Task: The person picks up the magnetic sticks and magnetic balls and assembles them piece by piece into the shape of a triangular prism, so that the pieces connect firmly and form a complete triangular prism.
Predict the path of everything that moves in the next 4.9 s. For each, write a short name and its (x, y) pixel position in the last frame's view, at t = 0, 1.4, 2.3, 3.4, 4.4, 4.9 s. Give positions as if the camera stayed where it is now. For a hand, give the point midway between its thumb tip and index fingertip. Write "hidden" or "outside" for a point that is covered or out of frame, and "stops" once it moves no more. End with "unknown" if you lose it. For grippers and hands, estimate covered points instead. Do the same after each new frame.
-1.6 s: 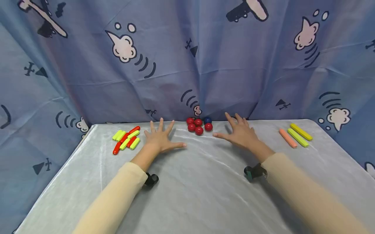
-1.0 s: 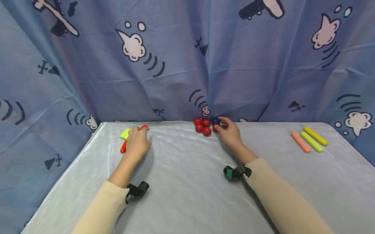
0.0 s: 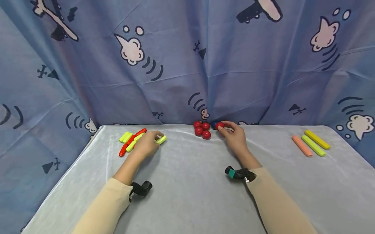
red magnetic ball: (219, 126) (215, 128) (214, 142) (220, 138) (222, 138) (218, 141)
red magnetic ball: (206, 135) (206, 135) (206, 135) (206, 135) (202, 130) (198, 128)
short lime magnetic stick: (161, 140) (201, 137) (202, 141) (211, 131) (212, 130) (206, 134)
left hand: (167, 139) (206, 138) (206, 138) (208, 132) (211, 129) (204, 125)
right hand: (225, 125) (222, 125) (212, 138) (220, 132) (221, 130) (216, 134)

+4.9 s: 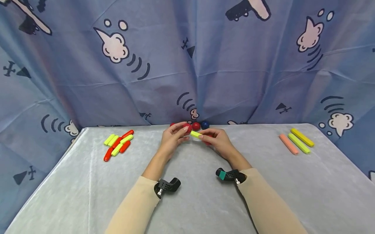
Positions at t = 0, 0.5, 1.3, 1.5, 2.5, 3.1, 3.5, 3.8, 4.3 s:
red magnetic ball: (208, 141) (207, 142) (213, 148) stops
red magnetic ball: (187, 129) (188, 129) (199, 128) stops
short lime magnetic stick: (196, 135) (197, 134) (207, 140) stops
short lime magnetic stick: (117, 150) (117, 150) hidden hidden hidden hidden (143, 124) (146, 123) (182, 135)
short lime magnetic stick: (127, 139) (127, 139) (127, 139) (127, 139) (127, 139) (132, 135) (138, 136) (142, 137) (142, 137)
left hand: (194, 126) (194, 126) (194, 127) (194, 131) (139, 129) (142, 133) (154, 122) (156, 121) (190, 132)

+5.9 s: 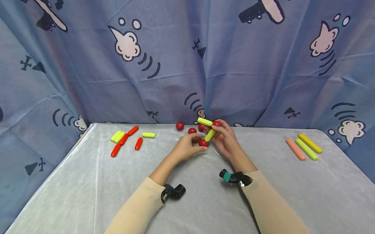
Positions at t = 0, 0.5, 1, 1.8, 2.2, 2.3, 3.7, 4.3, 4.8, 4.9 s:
red magnetic ball: (203, 143) (194, 141) stops
red magnetic ball: (217, 124) (217, 139) (218, 145) stops
red magnetic ball: (180, 126) (180, 126) (181, 125) (184, 123) (198, 126) (200, 126) (209, 127) stops
short lime magnetic stick: (210, 135) (206, 141) (205, 144) stops
short lime magnetic stick: (205, 122) (211, 128) (208, 132) (208, 133) (207, 133) (208, 133) (213, 138) stops
short lime magnetic stick: (149, 135) (149, 135) (149, 135) (149, 135) (149, 135) (149, 135) hidden (151, 124) (192, 126) (195, 129)
left hand: (211, 142) (204, 141) (190, 129) (194, 122) (206, 124) (209, 125) (161, 130) (161, 122) (199, 125) (203, 127)
right hand: (220, 124) (217, 127) (213, 132) (213, 133) (213, 134) (213, 134) (216, 128) stops

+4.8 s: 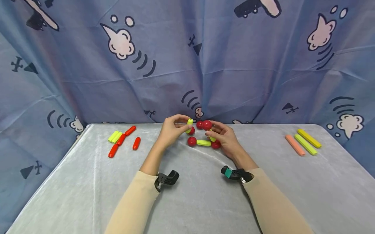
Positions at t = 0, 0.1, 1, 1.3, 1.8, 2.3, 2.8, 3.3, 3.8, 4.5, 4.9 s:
red magnetic ball: (192, 141) (192, 141) (192, 141) (192, 141) (191, 145) (189, 152) (188, 152) (188, 152) (188, 152) (188, 152) (187, 146)
red magnetic ball: (216, 144) (216, 144) (216, 144) (216, 144) (215, 145) (213, 150) stops
red magnetic ball: (207, 125) (207, 125) (205, 124) (203, 124) (203, 125) (199, 129) (198, 135) (198, 135) (198, 135) (198, 135) (202, 132)
short lime magnetic stick: (203, 143) (203, 143) (203, 143) (203, 143) (203, 144) (201, 151) (200, 152) (200, 152) (200, 152) (200, 152) (200, 148)
short lime magnetic stick: (212, 136) (211, 137) (211, 136) (210, 135) (209, 135) (206, 140) stops
short lime magnetic stick: (190, 125) (193, 127) (199, 132) (197, 134) (197, 135) (194, 140) (193, 143) (193, 143) (193, 143) (193, 143) (195, 139)
short red magnetic stick: (137, 143) (137, 143) (137, 143) (137, 143) (137, 143) (137, 143) (137, 143) (138, 140) (139, 138) (161, 135) (183, 134)
left hand: (197, 123) (201, 125) (206, 132) (202, 126) (200, 131) (197, 130) (191, 129) (151, 134) (148, 139) (170, 133) (191, 134)
right hand: (213, 126) (213, 126) (213, 126) (212, 128) (212, 128) (208, 133) (207, 135) (208, 134) (208, 135) (207, 136) (211, 132)

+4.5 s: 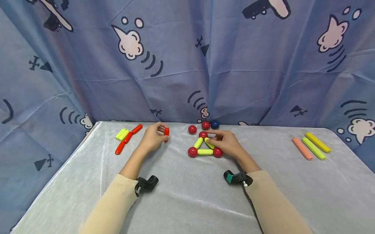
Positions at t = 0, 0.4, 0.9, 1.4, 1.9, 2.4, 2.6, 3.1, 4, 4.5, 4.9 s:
red magnetic ball: (193, 152) (192, 146) (193, 147) (186, 139) (185, 139) (184, 138) (184, 138) (184, 137) (191, 132) (196, 130) (197, 130)
red magnetic ball: (217, 152) (217, 151) (217, 151) (199, 158) (189, 159) (184, 158) (184, 158) (182, 157) (180, 148) (182, 143) (182, 144)
red magnetic ball: (203, 135) (207, 133) (207, 133) (210, 138) (208, 144) stops
short lime magnetic stick: (205, 152) (204, 149) (205, 149) (192, 149) (187, 148) (184, 147) (184, 147) (183, 146) (186, 139) (189, 136) (189, 136)
short lime magnetic stick: (210, 143) (212, 141) (211, 141) (205, 149) (199, 152) (195, 152) (195, 152) (193, 152) (192, 148) (193, 145) (193, 145)
short red magnetic stick: (166, 134) (188, 134) (194, 138) (187, 132) (185, 132) (184, 130) (184, 130) (184, 130) (191, 124) (196, 122) (196, 122)
short red magnetic stick: (137, 129) (137, 129) (137, 129) (137, 129) (137, 129) (137, 129) (137, 129) (139, 126) (151, 126) (179, 130) (182, 132)
left hand: (175, 133) (197, 134) (203, 139) (196, 137) (194, 136) (170, 126) (154, 126) (146, 126) (158, 119) (187, 125) (190, 132)
right hand: (212, 136) (216, 133) (216, 132) (214, 138) (211, 144) (203, 145) (201, 146) (199, 148) (201, 143) (203, 140) (203, 140)

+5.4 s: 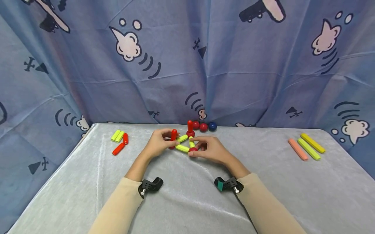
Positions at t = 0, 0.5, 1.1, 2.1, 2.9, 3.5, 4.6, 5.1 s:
red magnetic ball: (190, 134) (192, 136) (196, 142) (196, 146) stops
red magnetic ball: (193, 151) (188, 156) (187, 160) (182, 163) stops
red magnetic ball: (196, 125) (196, 125) (196, 125) (196, 125) (196, 125) (188, 124) (172, 128) (174, 128)
short lime magnetic stick: (192, 143) (190, 145) (192, 151) (190, 153) stops
short red magnetic stick: (190, 125) (192, 128) (197, 134) (197, 137) stops
right hand: (196, 147) (198, 146) (202, 139) (211, 136) (208, 121) (202, 121) (177, 123) (212, 120)

